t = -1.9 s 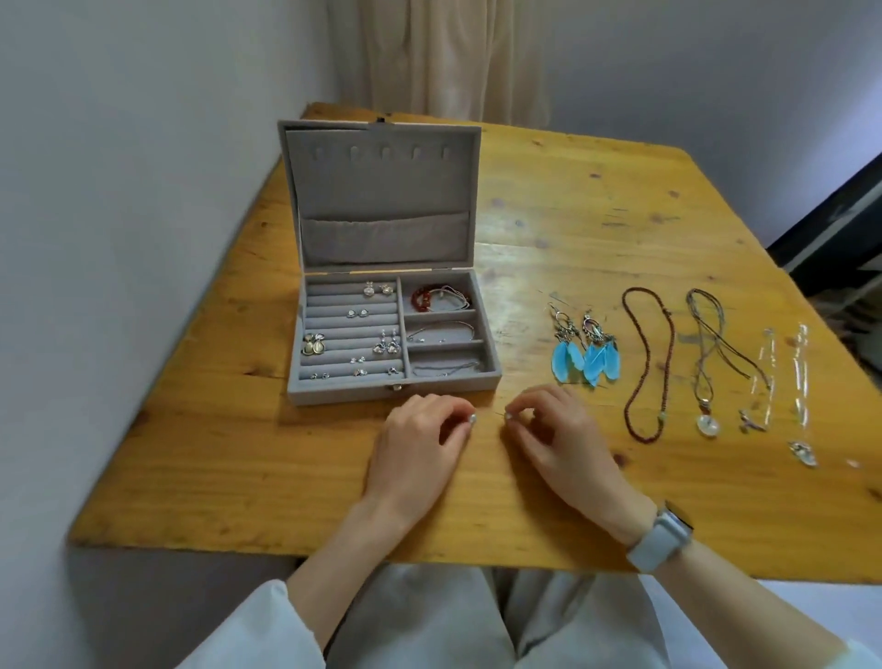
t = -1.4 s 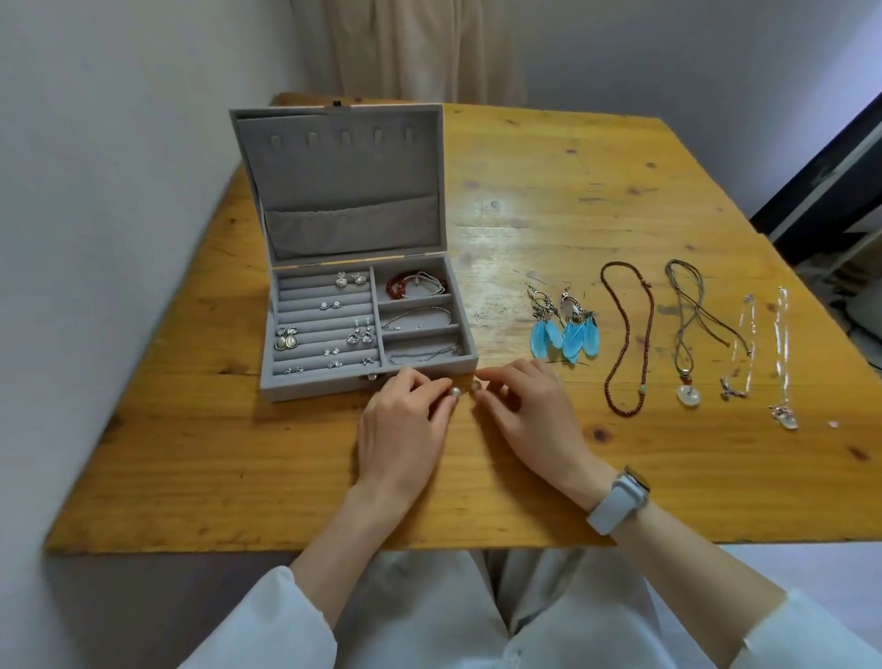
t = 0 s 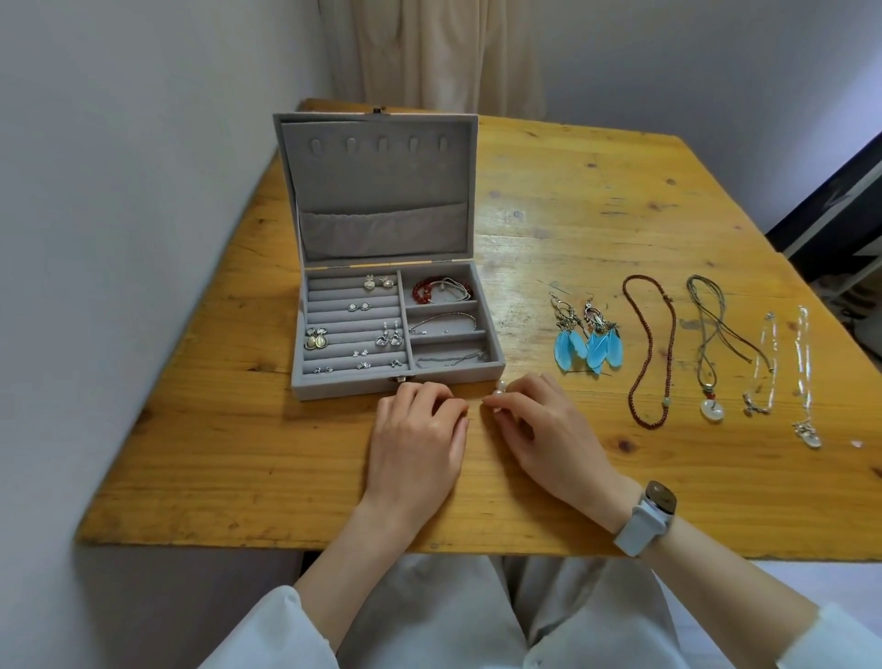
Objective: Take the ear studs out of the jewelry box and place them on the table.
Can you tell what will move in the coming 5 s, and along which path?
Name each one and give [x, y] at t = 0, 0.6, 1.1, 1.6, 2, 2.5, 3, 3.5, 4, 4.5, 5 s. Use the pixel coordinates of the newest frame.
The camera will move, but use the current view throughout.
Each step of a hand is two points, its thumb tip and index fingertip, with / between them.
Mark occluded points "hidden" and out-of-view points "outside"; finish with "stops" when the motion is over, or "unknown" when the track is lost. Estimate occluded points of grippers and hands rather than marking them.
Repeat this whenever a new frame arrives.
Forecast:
ornate gold stud: [369, 283] [369, 283] [371, 280] [425, 312] [543, 384] [547, 387] hidden hidden hidden hidden [550, 389]
ornate gold stud: [387, 283] [387, 283] [381, 277] [482, 291] [559, 385] [556, 382] hidden hidden hidden hidden [560, 387]
small round stud: [351, 308] [351, 308] [351, 308] [351, 308] [351, 308] [351, 308] [351, 308] [351, 308] [355, 305] [489, 412] [527, 417]
small round stud: [364, 306] [364, 306] [364, 306] [364, 306] [364, 306] [364, 306] [364, 306] [364, 306] [373, 304] [513, 392] [545, 414]
left hand: [461, 423]/[462, 407] [371, 277]/[369, 253] [374, 273]/[362, 265] [426, 316]/[421, 305] [542, 400]/[541, 380] [538, 402]/[533, 388] [456, 338]/[456, 325] [346, 305]/[349, 293] [354, 300]/[347, 300] [489, 412]/[485, 404] [523, 425]/[519, 413]
right hand: [498, 409]/[486, 400] [430, 288]/[420, 274] [388, 275]/[383, 265] [487, 295]/[479, 286] [564, 386]/[556, 379] [561, 380]/[553, 371] [524, 332]/[510, 325] [372, 291]/[360, 282] [368, 290]/[373, 286] [509, 391]/[507, 390] [549, 416]/[551, 410]

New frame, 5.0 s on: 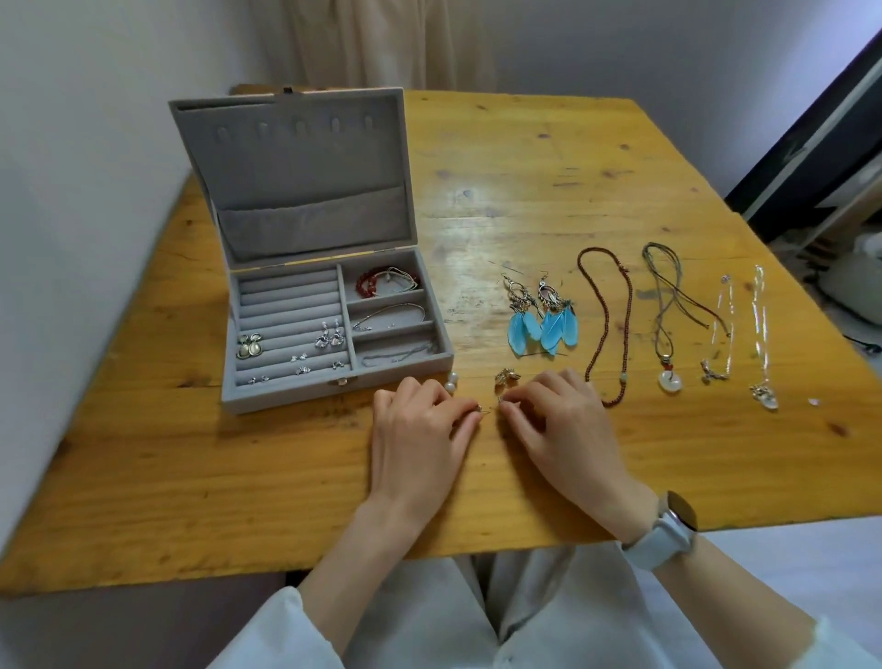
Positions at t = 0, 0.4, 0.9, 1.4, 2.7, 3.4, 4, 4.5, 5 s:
gold teardrop earring: [243, 349] [243, 349] [248, 347] [254, 346] [421, 490] [422, 454] stops
gold teardrop earring: [254, 348] [254, 348] [254, 346] [254, 344] [459, 493] [441, 449] stops
silver crystal drop earring: [321, 341] [321, 341] [321, 341] [321, 341] [321, 341] [321, 341] [321, 341] [327, 339] [406, 406]
silver crystal drop earring: [336, 338] [336, 338] [336, 338] [336, 338] [336, 338] [336, 338] [336, 338] [340, 337] [444, 400]
left hand: [476, 418]/[471, 406] [474, 411]/[473, 391] [264, 347]/[268, 331] [239, 336]/[239, 323] [429, 464]/[433, 470] [420, 425]/[419, 413] [302, 321]/[308, 303] [326, 315]/[330, 314] [407, 389]/[409, 376]
right hand: [502, 407]/[505, 400] [505, 397]/[494, 381] [368, 328]/[358, 323] [253, 324]/[245, 316] [454, 463]/[445, 469] [430, 425]/[419, 413] [344, 314]/[333, 306] [337, 313]/[334, 313] [447, 381]/[436, 379]

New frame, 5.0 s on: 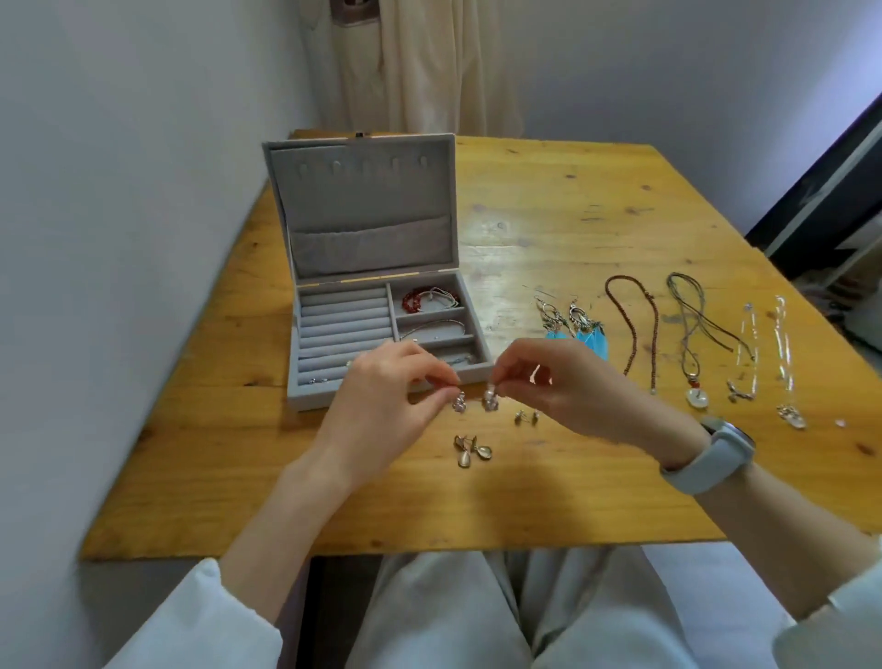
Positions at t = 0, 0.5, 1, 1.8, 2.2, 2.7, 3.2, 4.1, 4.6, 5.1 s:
silver crystal drop earring: [459, 401] [529, 471] [524, 454] stops
silver crystal drop earring: [491, 400] [553, 473] [542, 453] stops
small silver stud: [352, 363] [352, 363] [352, 363] hidden hidden [345, 369] [465, 401] [585, 443] [582, 439] hidden
small silver stud: [358, 362] [358, 362] [358, 362] [358, 362] [356, 365] [355, 370] [492, 381] [590, 446] [588, 441] hidden
left hand: [458, 388]/[460, 377] [529, 451]/[537, 440] [519, 430]/[521, 412] [346, 358]/[352, 346] [344, 368]/[351, 353] [350, 354]/[349, 356] [476, 401]/[475, 398] [585, 433]/[589, 426] [582, 425]/[584, 411] [344, 372]/[353, 364]
right hand: [493, 384]/[484, 381] [549, 448]/[537, 445] [533, 432]/[525, 424] [413, 344]/[395, 341] [372, 355]/[350, 347] [351, 355]/[354, 356] [493, 381]/[495, 381] [585, 442]/[579, 438] [583, 430]/[580, 422] [436, 362]/[420, 361]

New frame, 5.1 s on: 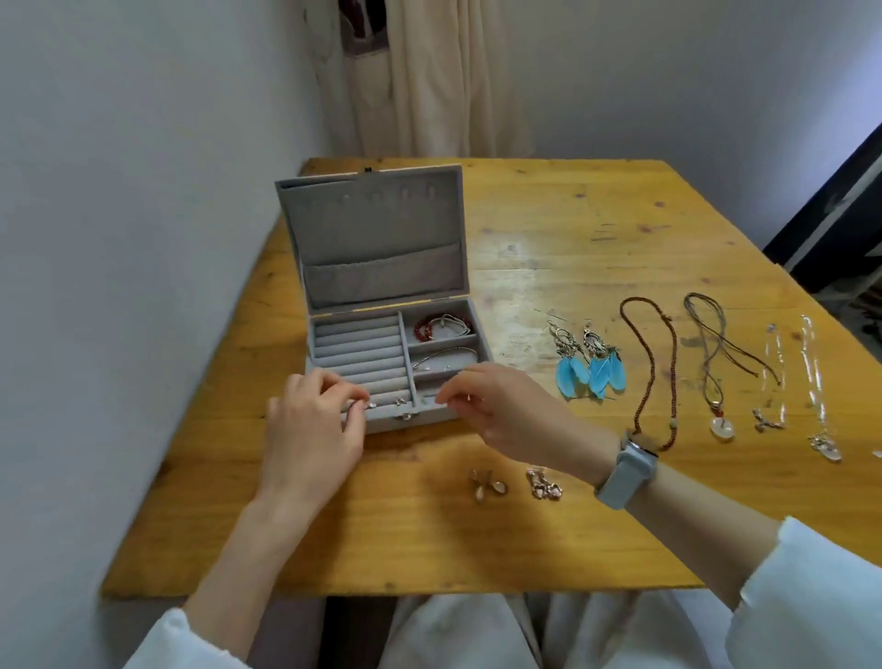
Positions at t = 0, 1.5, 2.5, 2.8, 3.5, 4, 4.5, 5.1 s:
tiny silver stud: hidden [320, 435] [447, 519] stops
tiny silver stud: hidden [343, 408] [456, 520] stops
small crystal stud: [367, 406] [367, 406] [367, 406] [367, 406] [360, 404] [355, 403] [378, 376] [403, 398]
small crystal stud: [372, 406] [372, 406] [372, 406] [372, 406] [371, 404] [370, 403] [387, 376] [435, 380]
left hand: [357, 404]/[365, 395] [324, 430]/[324, 433] [445, 516]/[448, 513] [440, 509]/[447, 497] [354, 418]/[357, 400] [351, 410]/[353, 397] [377, 378]/[381, 372] [411, 397]/[415, 400]
right hand: [448, 395]/[432, 393] [336, 400]/[336, 402] [453, 513]/[454, 514] [451, 502]/[448, 492] [376, 393]/[353, 382] [364, 394]/[363, 398] [385, 371]/[388, 378] [437, 382]/[434, 387]

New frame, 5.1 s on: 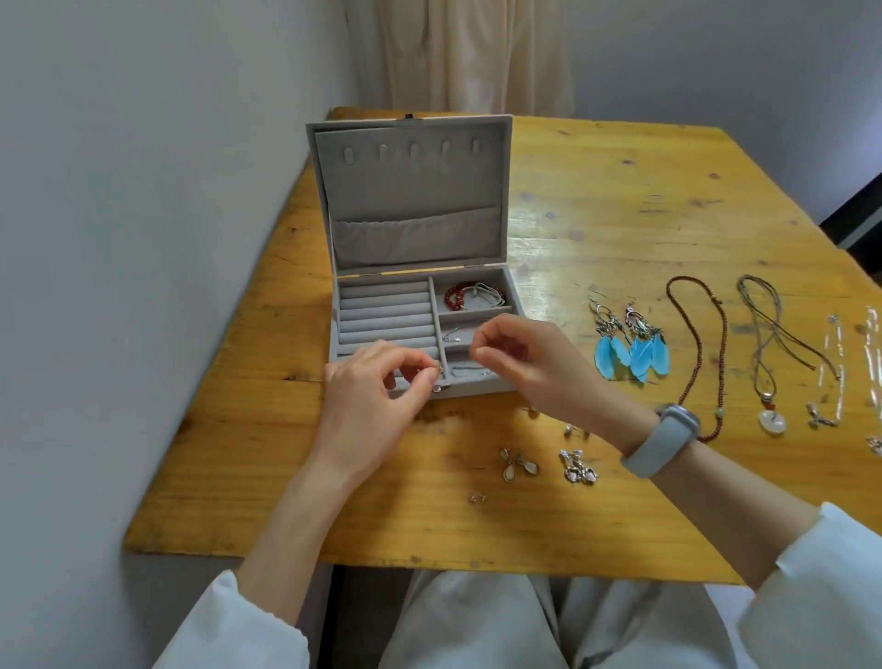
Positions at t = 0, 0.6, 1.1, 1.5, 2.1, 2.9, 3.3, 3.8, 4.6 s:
small crystal stud: [440, 371] [529, 509] [524, 497] stops
small crystal stud: [471, 353] [542, 509] [533, 489] [532, 491] [534, 498] stops
small metal stud: [429, 373] [429, 373] [429, 373] [429, 373] [429, 373] [429, 373] [429, 372] [430, 372] [578, 462]
small metal stud: [436, 373] [436, 373] [436, 373] [436, 373] [436, 373] [436, 373] [435, 372] [434, 372] [582, 464]
left hand: [449, 370]/[452, 374] [526, 505]/[531, 498] [519, 503]/[522, 481] [516, 498]/[518, 482] [517, 497]/[518, 487] [433, 395]/[436, 383] [396, 377]/[397, 360] [398, 375]/[397, 361] [521, 472]/[521, 439]
right hand: [473, 355]/[470, 361] [546, 506]/[541, 503] [554, 496]/[541, 478] [541, 491]/[531, 476] [537, 497]/[540, 489] [509, 408]/[497, 402] [423, 361]/[407, 356] [423, 362]/[427, 357] [574, 461]/[572, 464]

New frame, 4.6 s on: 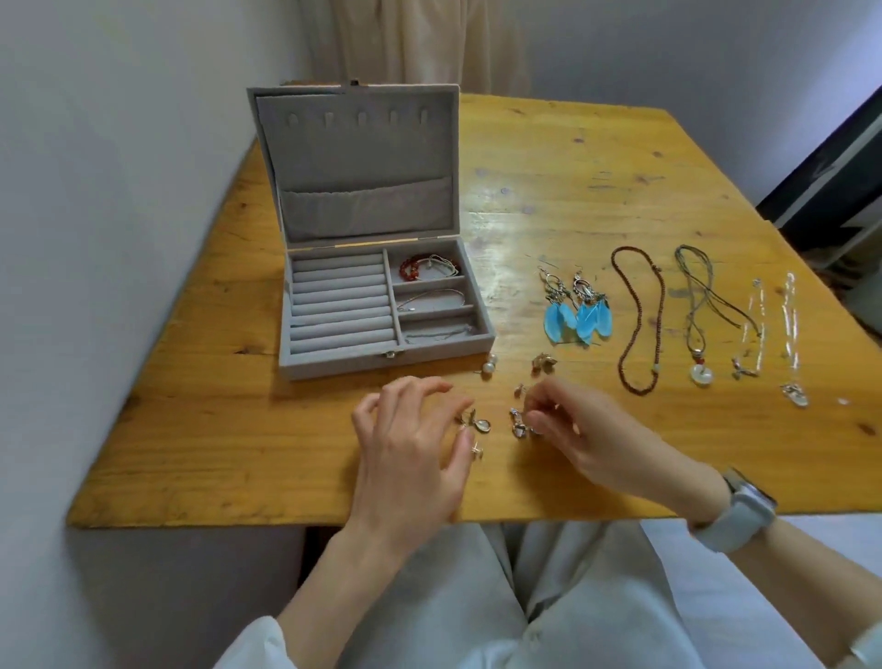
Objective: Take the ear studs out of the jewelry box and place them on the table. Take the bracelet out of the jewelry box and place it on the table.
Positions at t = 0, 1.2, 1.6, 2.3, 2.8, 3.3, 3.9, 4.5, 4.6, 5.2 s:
small metal stud: [525, 417] [518, 453] stops
small metal stud: [528, 418] [535, 452] stops
silver bracelet with red beads: [434, 266] [434, 266] [434, 266] [432, 267] [524, 226] [665, 412] [715, 437] stops
red bead bracelet: [418, 268] [418, 268] [418, 268] [418, 268] [441, 259] [548, 311] [638, 384] [770, 436] [758, 441] [759, 433]
left hand: [470, 426]/[471, 398] [507, 467]/[510, 446] [483, 425]/[487, 398] [396, 255]/[395, 248] [424, 239]/[418, 239] [531, 270]/[546, 273] [650, 341]/[647, 343] [729, 457]/[700, 406] [733, 476]/[707, 407] [710, 438]/[697, 400]
right hand: [521, 416]/[519, 418] [540, 448]/[532, 442] [550, 388]/[531, 377] [452, 252]/[448, 250] [526, 212]/[526, 207] [655, 395]/[650, 395] [660, 376]/[650, 370] [786, 400]/[766, 394] [776, 404]/[754, 397] [755, 383]/[739, 370]

